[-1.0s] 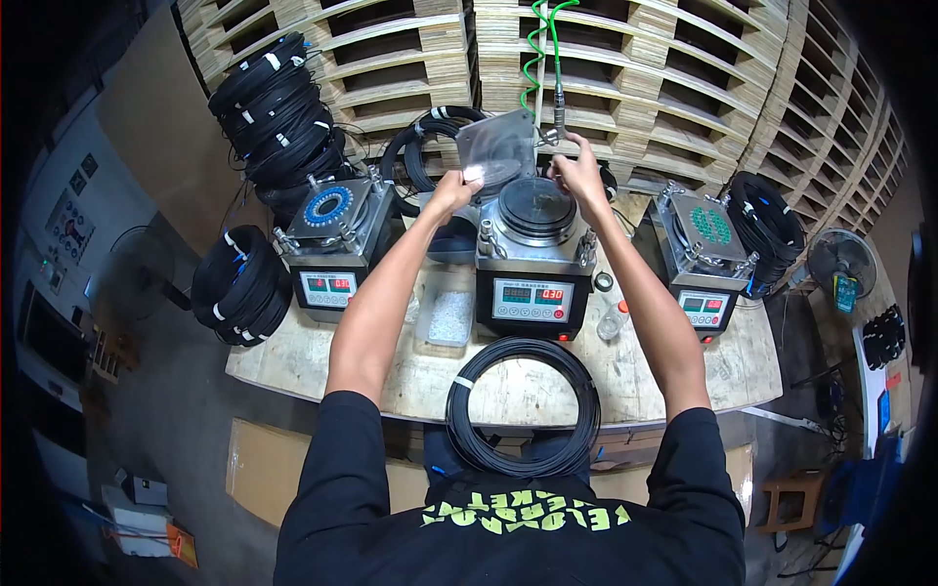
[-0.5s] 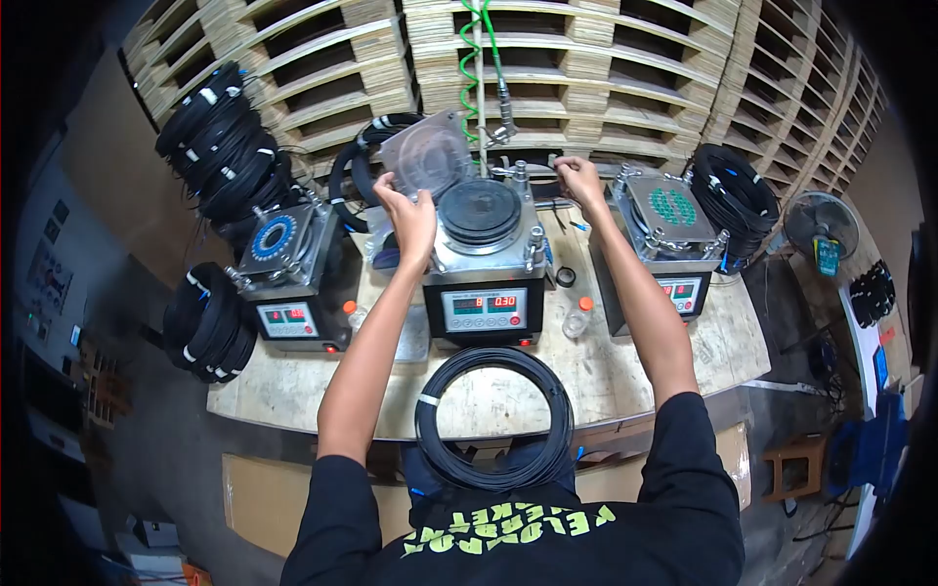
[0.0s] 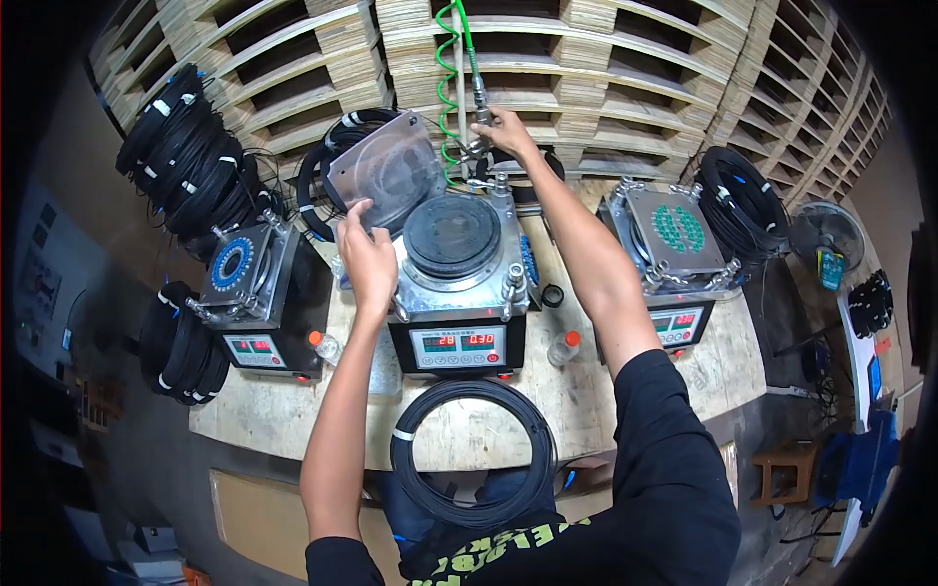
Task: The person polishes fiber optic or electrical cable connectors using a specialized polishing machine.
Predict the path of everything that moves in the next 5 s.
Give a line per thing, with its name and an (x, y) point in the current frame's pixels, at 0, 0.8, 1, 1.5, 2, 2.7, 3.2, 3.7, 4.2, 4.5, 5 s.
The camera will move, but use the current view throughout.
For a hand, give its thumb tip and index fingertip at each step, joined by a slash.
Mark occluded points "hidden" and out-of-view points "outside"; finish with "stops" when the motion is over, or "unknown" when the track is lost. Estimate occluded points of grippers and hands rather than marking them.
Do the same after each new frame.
metal spray gun with green hose: (482, 125) (448, 248) (473, 216) (455, 216) (447, 216) (400, 221) (438, 217) (509, 283) (514, 266) (473, 222) (442, 236)
round black rubber polishing pad: (451, 230) (451, 230) (451, 230) (451, 230) (451, 230) (451, 230) (451, 230) (463, 227) (457, 220) (432, 174) (422, 166)
left hand: (375, 230)/(366, 203) (371, 236)/(362, 213) (370, 237)/(361, 216) (365, 236)/(354, 223) (364, 243)/(348, 226) (368, 244)/(358, 211) (367, 242)/(356, 219) (431, 266)/(447, 244) (436, 259)/(456, 244) (399, 224)/(402, 202) (385, 221)/(384, 202)
right hand: (467, 128)/(473, 117) (456, 226)/(436, 203) (477, 199)/(466, 176) (458, 206)/(443, 187) (448, 187)/(442, 158) (425, 184)/(418, 154) (459, 175)/(460, 144) (513, 208)/(514, 170) (508, 204)/(510, 167) (481, 186)/(478, 158) (473, 182)/(479, 154)

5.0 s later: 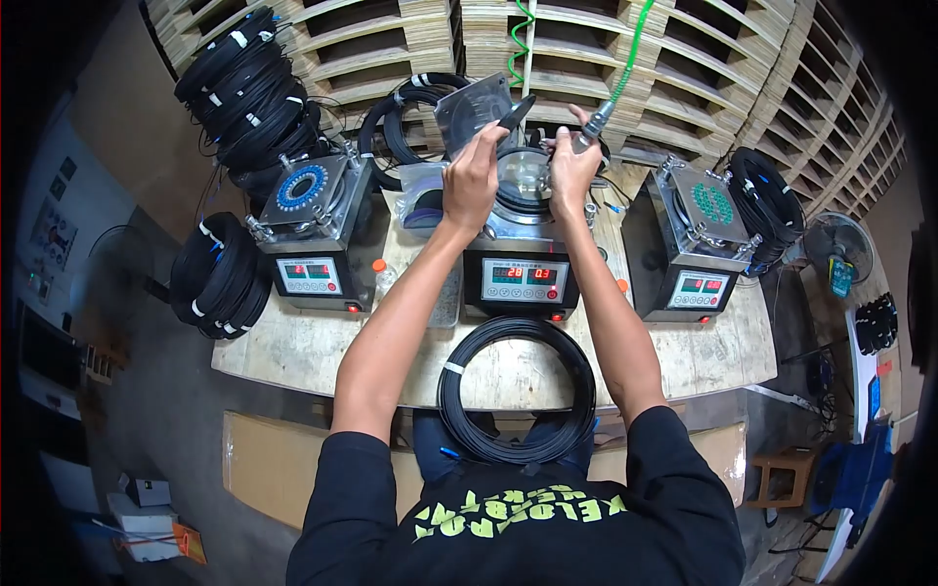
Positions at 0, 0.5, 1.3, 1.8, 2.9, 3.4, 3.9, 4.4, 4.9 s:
metal spray gun with green hose: (583, 139) (639, 144) (663, 168) (628, 102) (566, 104) stops
round black rubber polishing pad: (514, 116) (528, 160) (538, 175) (535, 177) (527, 176) stops
small clear bottle with orange cap: (606, 302) (606, 302) (606, 302) (606, 302) (619, 301) (626, 235) (552, 174) (502, 146) (544, 170)
left hand: (493, 147)/(499, 129) (516, 171)/(549, 143) (526, 199)/(538, 156) (511, 172)/(529, 156) (470, 167)/(469, 139) (466, 170)/(467, 143) stops
right hand: (565, 131)/(571, 110) (606, 131)/(618, 107) (623, 151)/(642, 128) (600, 100)/(622, 116) (605, 311)/(627, 290) (611, 245)/(628, 221) (578, 162)/(555, 146) (514, 137)/(507, 127) (562, 161)/(547, 150)

